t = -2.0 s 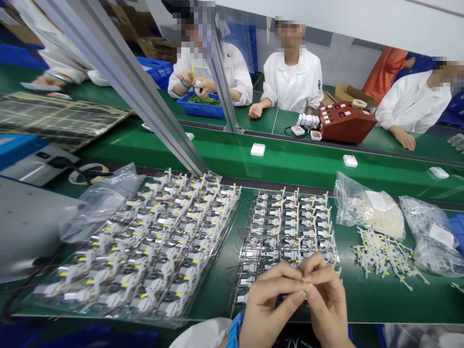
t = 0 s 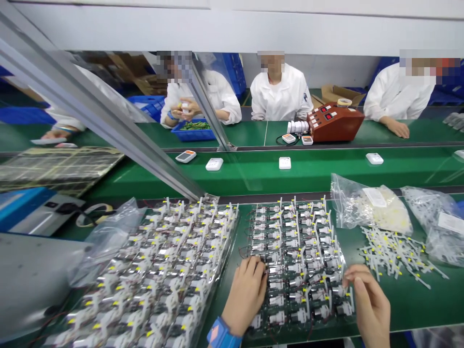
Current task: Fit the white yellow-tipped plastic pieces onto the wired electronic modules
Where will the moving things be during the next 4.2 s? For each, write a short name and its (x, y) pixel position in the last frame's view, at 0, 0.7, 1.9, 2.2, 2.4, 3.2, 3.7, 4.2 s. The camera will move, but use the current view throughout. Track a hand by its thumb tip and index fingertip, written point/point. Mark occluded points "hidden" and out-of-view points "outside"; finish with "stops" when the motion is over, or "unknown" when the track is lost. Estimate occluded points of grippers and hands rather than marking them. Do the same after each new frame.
wired module with white housing: (276, 271) (276, 271) (276, 271) (272, 272) (272, 270) (291, 285) (292, 277) (292, 275)
white yellow-tipped plastic piece: hidden hidden hidden hidden (373, 257) (316, 253) (302, 257) (300, 258)
left hand: (261, 274)/(266, 273) (261, 277)/(266, 279) (267, 285)/(273, 283) (274, 278)/(274, 279) (270, 271)/(269, 276) (279, 275)/(271, 283) (277, 271)/(281, 271) (282, 277)/(280, 275)
right hand: (356, 279)/(348, 286) (364, 272)/(357, 279) (367, 255)/(363, 253) (369, 254)/(366, 252) (370, 255)/(367, 252) (323, 249)/(315, 246) (310, 264)/(310, 253) (308, 268)/(310, 268)

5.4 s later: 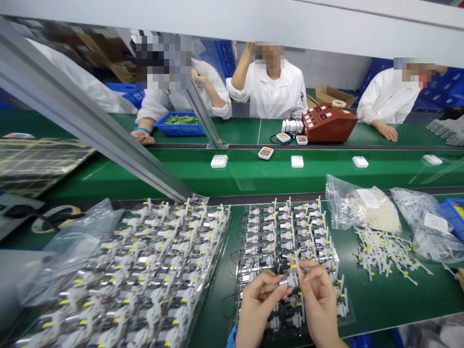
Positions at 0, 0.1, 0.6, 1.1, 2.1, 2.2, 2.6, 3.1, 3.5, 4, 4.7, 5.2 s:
wired module with white housing: (290, 280) (290, 280) (260, 271) (251, 276) (265, 276) (266, 276) (262, 275) (259, 279) stops
wired module with white housing: (269, 288) (269, 288) (269, 288) (269, 288) (269, 288) (269, 288) (269, 288) (269, 288) (269, 288) (270, 288) (274, 293) (287, 287)
white yellow-tipped plastic piece: (297, 266) (296, 265) (269, 262) (261, 266) (271, 265) (272, 266) (272, 264) hidden hidden hidden hidden hidden
left hand: (286, 284)/(279, 286) (286, 284)/(280, 286) (252, 282)/(259, 272) (246, 281)/(253, 274) (257, 279)/(266, 275) (259, 278)/(268, 275) (252, 278)/(259, 270) (250, 288)/(259, 284) (256, 298)/(261, 291) (258, 295)/(261, 302) (262, 301)/(263, 302) (275, 295)/(284, 287)
right hand: (304, 276)/(304, 282) (304, 275)/(304, 281) (293, 276)/(286, 275) (283, 275)/(277, 279) (290, 276)/(281, 279) (290, 277)/(281, 279) (287, 275)/(279, 277) (285, 276)/(277, 277) (288, 276)/(279, 275) (288, 278)/(280, 279) (281, 299)/(275, 292) (294, 291)/(288, 284)

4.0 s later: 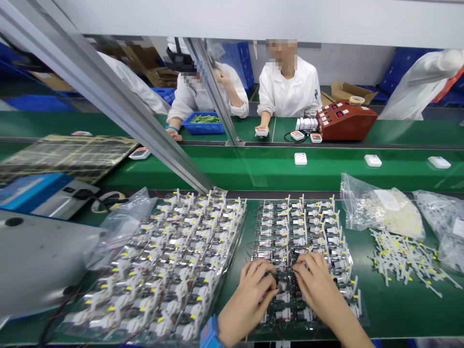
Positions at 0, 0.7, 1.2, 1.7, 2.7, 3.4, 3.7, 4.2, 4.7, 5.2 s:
wired module with white housing: (283, 280) (288, 285) (300, 281) (310, 280) (318, 284) (314, 280) (310, 279) (298, 284) (266, 285) (273, 283)
white yellow-tipped plastic piece: hidden hidden hidden hidden (326, 271) (319, 272) (314, 271) (301, 273) (273, 276) (279, 273)
left hand: (272, 286)/(274, 292) (276, 291)/(277, 292) (289, 287)/(297, 280) (303, 289)/(308, 279) (311, 292)/(316, 280) (305, 285)/(314, 279) (303, 285)/(312, 279) (290, 291)/(296, 280) (254, 294)/(264, 284) (265, 286)/(273, 280)
right hand: (301, 273)/(293, 273) (294, 292)/(289, 284) (307, 285)/(301, 278) (369, 261)/(363, 259) (328, 280)/(325, 278) (323, 279)/(319, 283) (319, 279)/(314, 281) (307, 281)/(301, 283) (297, 283)/(291, 288) (294, 280)/(290, 285)

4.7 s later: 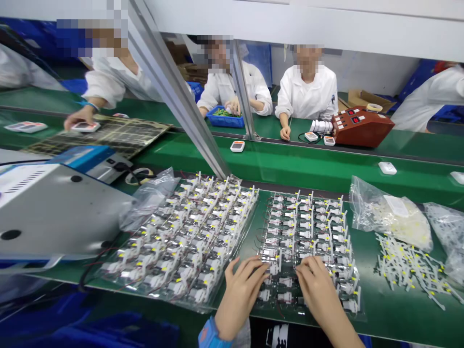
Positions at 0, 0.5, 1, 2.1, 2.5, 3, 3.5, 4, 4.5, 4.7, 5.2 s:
wired module with white housing: (273, 268) (279, 267) (284, 269) (269, 265) stops
wired module with white housing: hidden (266, 280) hidden (276, 287) (293, 282) (315, 282) (312, 280) (312, 275) (311, 270) (308, 267) (307, 266)
white yellow-tipped plastic piece: (279, 261) (285, 259) (289, 260) hidden hidden hidden hidden hidden hidden hidden hidden
white yellow-tipped plastic piece: hidden hidden hidden hidden hidden hidden (383, 270) (366, 258) (318, 257) (314, 255) (312, 256)
left hand: (261, 274)/(271, 266) (271, 269)/(278, 265) (275, 268)/(283, 268) (260, 283)/(267, 287) (274, 282)/(279, 276) (300, 283)/(310, 278) (299, 281)/(309, 276) (300, 277)/(309, 274) (301, 273)/(307, 266) stops
right hand: (301, 270)/(294, 274) (298, 268)/(294, 272) (298, 267)/(294, 271) (289, 284)/(285, 278) (296, 289)/(291, 278) (329, 284)/(328, 269) (387, 274)/(385, 281) (375, 263)/(369, 264) (324, 262)/(321, 261) (320, 263)/(317, 263) (319, 263)/(315, 265)

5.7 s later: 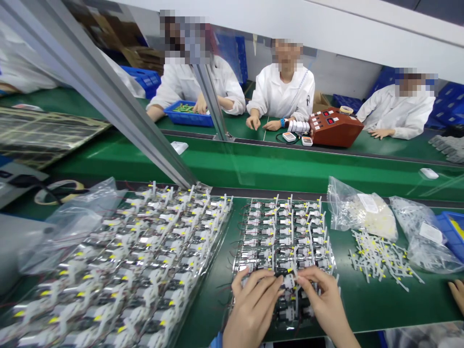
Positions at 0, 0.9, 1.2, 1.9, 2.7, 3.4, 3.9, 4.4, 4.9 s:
wired module with white housing: (288, 281) (246, 298) (250, 300) (264, 295) (257, 299) hidden hidden hidden hidden
wired module with white housing: hidden (241, 321) (241, 321) hidden hidden (271, 297) (281, 286) (291, 281) (294, 287)
white yellow-tipped plastic piece: (294, 272) (254, 287) (258, 288) (270, 285) hidden hidden hidden hidden hidden
left hand: (277, 290)/(286, 281) (234, 306)/(242, 295) (236, 306)/(247, 297) (241, 308)/(264, 291) (240, 321)/(247, 324) (255, 291)/(257, 299) (274, 287)/(273, 282) (279, 282)/(279, 276) (288, 289)/(284, 282)
right hand: (298, 276)/(294, 281) (272, 290)/(270, 297) (277, 290)/(274, 297) (279, 291)/(275, 296) (276, 295)/(273, 301) (276, 306)/(270, 296) (288, 295)/(282, 284) (295, 292)/(297, 281) (355, 260)/(354, 261)

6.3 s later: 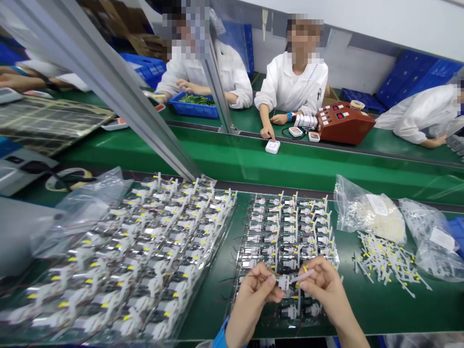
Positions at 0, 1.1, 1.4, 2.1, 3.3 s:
wired module with white housing: (283, 282) (279, 291) (279, 291) (280, 289) (268, 314)
white yellow-tipped plastic piece: (304, 275) (298, 283) (298, 284) (297, 284) (278, 297)
left hand: (277, 273)/(270, 283) (273, 274)/(264, 285) (274, 276)/(264, 285) (271, 273)/(267, 285) (246, 326)/(252, 303)
right hand: (302, 283)/(308, 272) (295, 288)/(299, 280) (295, 290)/(299, 282) (296, 291)/(299, 285) (275, 322)/(267, 306)

